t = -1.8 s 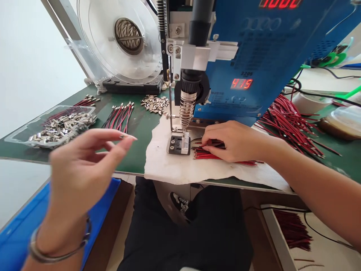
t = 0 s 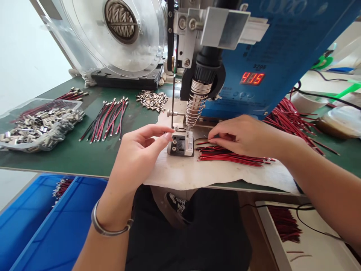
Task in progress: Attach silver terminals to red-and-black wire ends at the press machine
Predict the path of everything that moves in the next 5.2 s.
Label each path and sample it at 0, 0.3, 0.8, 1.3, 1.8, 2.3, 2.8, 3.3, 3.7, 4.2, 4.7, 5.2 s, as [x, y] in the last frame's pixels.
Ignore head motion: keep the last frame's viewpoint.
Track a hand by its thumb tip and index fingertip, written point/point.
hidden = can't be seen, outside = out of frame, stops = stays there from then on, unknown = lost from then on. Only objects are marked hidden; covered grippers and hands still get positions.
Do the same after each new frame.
small silver terminal: [171, 133] [173, 134] [173, 134] [177, 137] [179, 136] [177, 133] [179, 134] [179, 134] [183, 133] [184, 133] stops
left hand: [172, 135]/[174, 136] [173, 136]/[175, 134] [173, 136]/[175, 134] [181, 138]/[176, 137] [180, 138]/[178, 136] [180, 136]/[174, 134] [173, 130]/[172, 125] [167, 112]/[169, 109] [183, 128]/[180, 133] [185, 128]/[182, 131] [187, 133]/[186, 134] [185, 134]/[184, 137]
right hand: [212, 140]/[209, 145] [213, 141]/[208, 147] [213, 141]/[210, 146] [212, 137]/[213, 141] [213, 131]/[208, 137] [202, 145]/[205, 152] [203, 136]/[197, 141] [204, 134]/[199, 137] [203, 133]/[199, 139] [202, 135]/[194, 142] [203, 134]/[197, 143] [201, 133]/[197, 142]

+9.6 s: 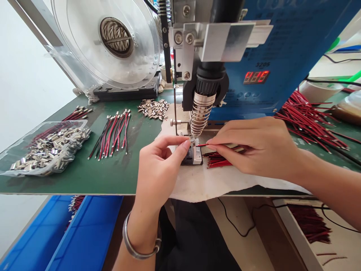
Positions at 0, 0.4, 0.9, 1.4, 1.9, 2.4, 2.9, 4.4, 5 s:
right hand: [211, 140]/[207, 152] [211, 139]/[207, 152] [211, 138]/[204, 151] [209, 140]/[203, 149] [202, 141]/[207, 150] [200, 140]/[207, 150] stops

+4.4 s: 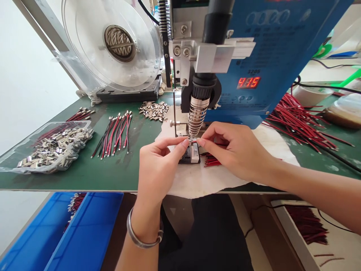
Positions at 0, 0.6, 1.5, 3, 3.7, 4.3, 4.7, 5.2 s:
right hand: [198, 140]/[204, 148] [197, 140]/[204, 149] [192, 139]/[204, 149] [197, 140]/[203, 149] [202, 139]/[199, 147] [204, 141]/[198, 150] [203, 142]/[198, 152] [204, 142]/[198, 154]

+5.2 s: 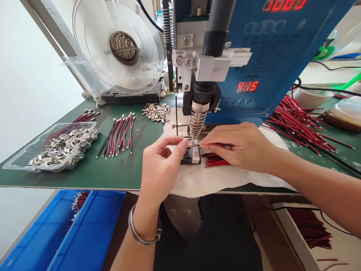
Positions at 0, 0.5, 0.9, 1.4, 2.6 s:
left hand: [189, 140]/[187, 147] [166, 144]/[166, 159] [167, 145]/[167, 159] [165, 144]/[166, 159] [163, 145]/[167, 159]

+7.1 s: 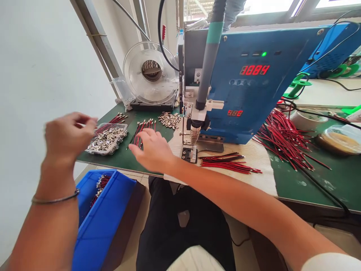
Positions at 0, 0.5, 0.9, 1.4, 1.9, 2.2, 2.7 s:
small silver terminal: hidden hidden [116, 128] [164, 151] [182, 138] [184, 138] [185, 142]
left hand: [92, 123]/[92, 123] [124, 135]/[119, 133] [119, 132]/[115, 131] [161, 150]/[161, 150] [185, 137]/[178, 132] [189, 137]/[184, 139] [190, 141]/[182, 142]
right hand: [130, 146]/[135, 142] [221, 162]/[213, 161] [214, 156]/[210, 158] [211, 157]/[213, 161] [210, 156]/[210, 159] [209, 158]/[208, 161] [206, 151]/[206, 154]

